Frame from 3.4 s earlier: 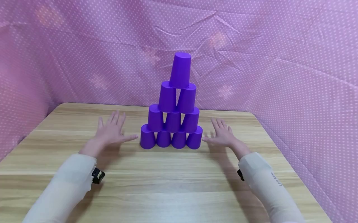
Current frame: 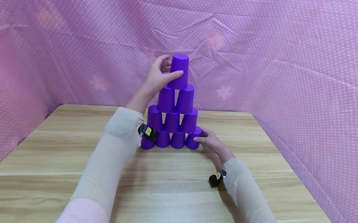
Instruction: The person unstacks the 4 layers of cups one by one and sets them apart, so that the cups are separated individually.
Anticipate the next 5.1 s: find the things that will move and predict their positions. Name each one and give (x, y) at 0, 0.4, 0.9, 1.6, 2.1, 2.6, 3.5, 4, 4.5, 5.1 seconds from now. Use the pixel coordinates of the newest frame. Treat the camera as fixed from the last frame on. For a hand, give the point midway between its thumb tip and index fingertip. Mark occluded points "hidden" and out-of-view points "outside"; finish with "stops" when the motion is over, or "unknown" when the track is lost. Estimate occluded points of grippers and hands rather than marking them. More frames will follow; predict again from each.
purple plastic cup: (179, 72) (180, 71) (180, 72) (180, 68) (165, 61) (142, 64) (114, 94) (107, 106) (106, 111) (101, 115)
left hand: (173, 64) (177, 65) (178, 65) (178, 61) (162, 55) (140, 58) (111, 88) (103, 100) (103, 105) (98, 109)

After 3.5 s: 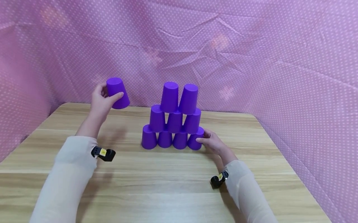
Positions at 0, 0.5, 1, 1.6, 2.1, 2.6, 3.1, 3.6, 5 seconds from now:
purple plastic cup: (117, 94) (111, 105) (110, 110) (104, 114) stops
left hand: (114, 88) (106, 100) (106, 105) (100, 109) (99, 108) (97, 107) (98, 109) (101, 109) (99, 106)

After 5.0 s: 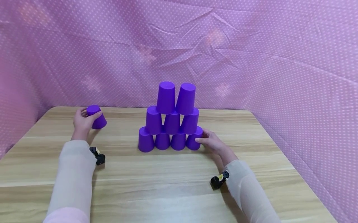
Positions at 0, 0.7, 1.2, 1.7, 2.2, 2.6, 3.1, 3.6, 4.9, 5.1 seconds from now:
purple plastic cup: (166, 98) (166, 98) (166, 98) (166, 98) (166, 98) (166, 98) (166, 98) (165, 96) (153, 89) (147, 89)
left hand: (91, 109) (88, 96) (93, 85) (109, 79) (129, 79) (143, 85) (157, 87) (164, 90) (150, 83) (144, 83)

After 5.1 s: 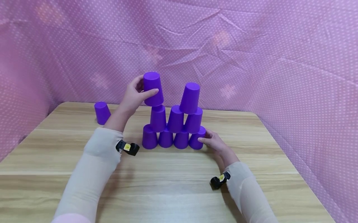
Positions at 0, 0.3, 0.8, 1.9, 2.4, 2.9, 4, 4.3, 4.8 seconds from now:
purple plastic cup: (153, 89) (145, 89) (126, 96) (91, 115) (83, 118) (74, 121) (74, 116) (74, 117) (75, 119)
left hand: (151, 83) (142, 84) (123, 90) (87, 111) (78, 114) (68, 115) (71, 110) (71, 111) (71, 114)

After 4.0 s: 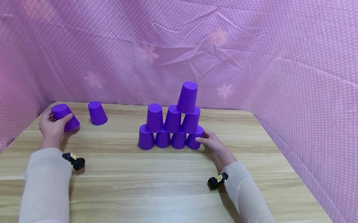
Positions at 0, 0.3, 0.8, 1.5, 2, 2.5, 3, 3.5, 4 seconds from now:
left hand: (62, 111) (61, 113) (62, 115) (61, 117) (56, 119) (50, 113) (56, 99) (77, 91) (102, 93)

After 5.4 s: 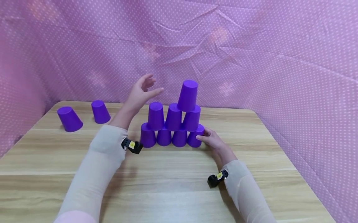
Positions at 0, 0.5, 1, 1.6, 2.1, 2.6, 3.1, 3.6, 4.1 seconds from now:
purple plastic cup: (188, 96) (188, 96) (188, 96) (188, 96) (187, 94) (179, 84) (161, 78) (138, 83) (130, 93)
left hand: (155, 82) (169, 82) (184, 87) (188, 89) (185, 87) (176, 77) (157, 71) (135, 76) (126, 86)

